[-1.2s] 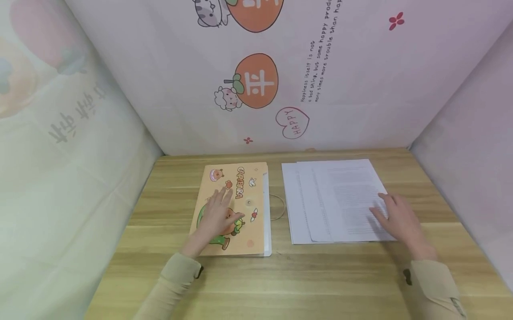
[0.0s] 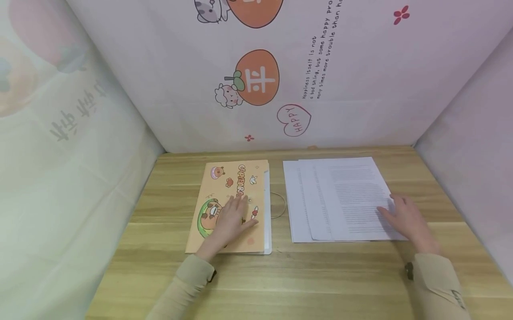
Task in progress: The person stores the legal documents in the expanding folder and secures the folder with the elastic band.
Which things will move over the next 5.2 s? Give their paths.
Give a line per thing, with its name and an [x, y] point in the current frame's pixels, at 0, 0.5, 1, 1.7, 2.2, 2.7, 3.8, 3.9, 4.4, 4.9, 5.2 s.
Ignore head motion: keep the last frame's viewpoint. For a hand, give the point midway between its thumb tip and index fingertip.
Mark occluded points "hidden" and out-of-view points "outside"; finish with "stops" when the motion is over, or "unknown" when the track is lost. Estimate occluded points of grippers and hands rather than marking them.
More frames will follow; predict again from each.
left hand: [257, 208] [260, 211] [264, 212] [268, 216] [268, 217] [267, 217] [264, 216] stops

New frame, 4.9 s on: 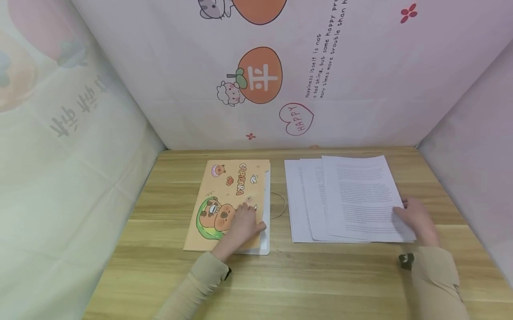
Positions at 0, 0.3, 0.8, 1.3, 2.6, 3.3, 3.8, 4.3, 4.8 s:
white printed document: [364, 197] [364, 197] [364, 197] [366, 195] [355, 189] [337, 188] [328, 188] [311, 190] [303, 190]
left hand: [262, 220] [263, 217] [261, 213] [258, 214] [251, 207] [247, 208] [248, 207] [245, 205] [246, 202]

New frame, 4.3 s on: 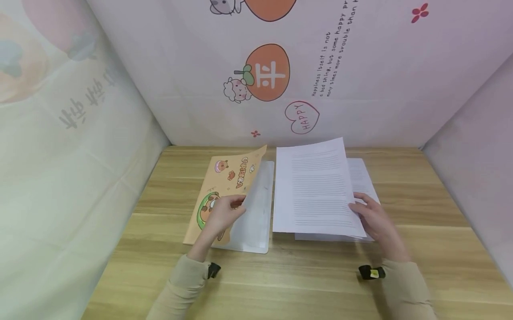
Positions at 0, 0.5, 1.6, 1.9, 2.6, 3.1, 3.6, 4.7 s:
white printed document: [315, 188] [307, 189] [288, 193] [285, 195] [282, 194] [281, 191] [278, 190] [270, 193]
right hand: [353, 200] [344, 197] [325, 197] [324, 196] [319, 196] [317, 192] [314, 193] [305, 196]

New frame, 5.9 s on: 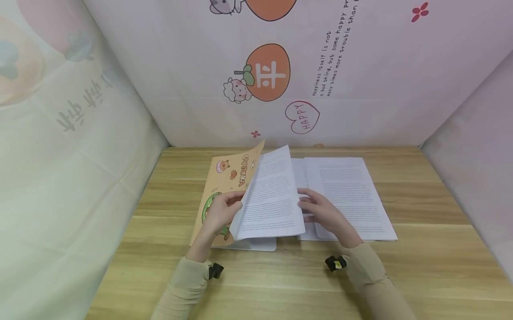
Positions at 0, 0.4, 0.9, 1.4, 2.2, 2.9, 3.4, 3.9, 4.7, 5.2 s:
right hand: [301, 197] [301, 197] [301, 196] [295, 198] [293, 197] [285, 199] [285, 200] [283, 199] [278, 203] [278, 203]

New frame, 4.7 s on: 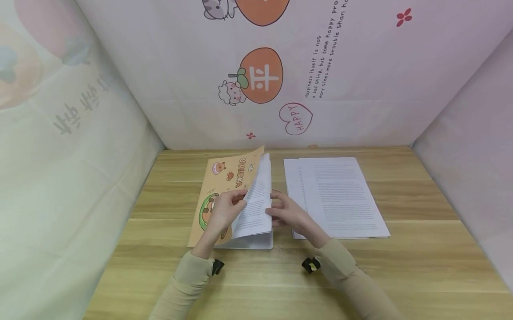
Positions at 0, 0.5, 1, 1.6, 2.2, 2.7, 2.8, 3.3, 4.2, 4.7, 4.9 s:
right hand: [273, 202] [273, 202] [267, 202] [261, 205] [267, 207] [287, 204] [292, 203] [311, 199] [340, 198] [353, 197] [357, 197]

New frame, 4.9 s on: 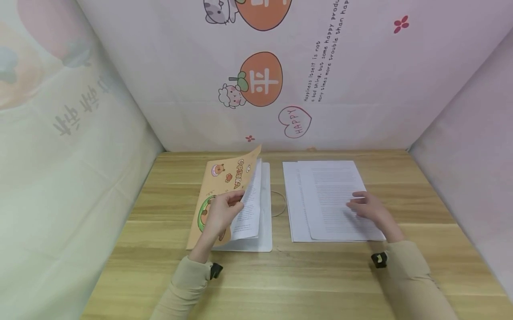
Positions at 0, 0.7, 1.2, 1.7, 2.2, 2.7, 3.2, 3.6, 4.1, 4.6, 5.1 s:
right hand: [356, 200] [367, 201] [370, 204] [369, 207] [370, 210] [370, 211] [369, 207] [370, 206] [380, 204] stops

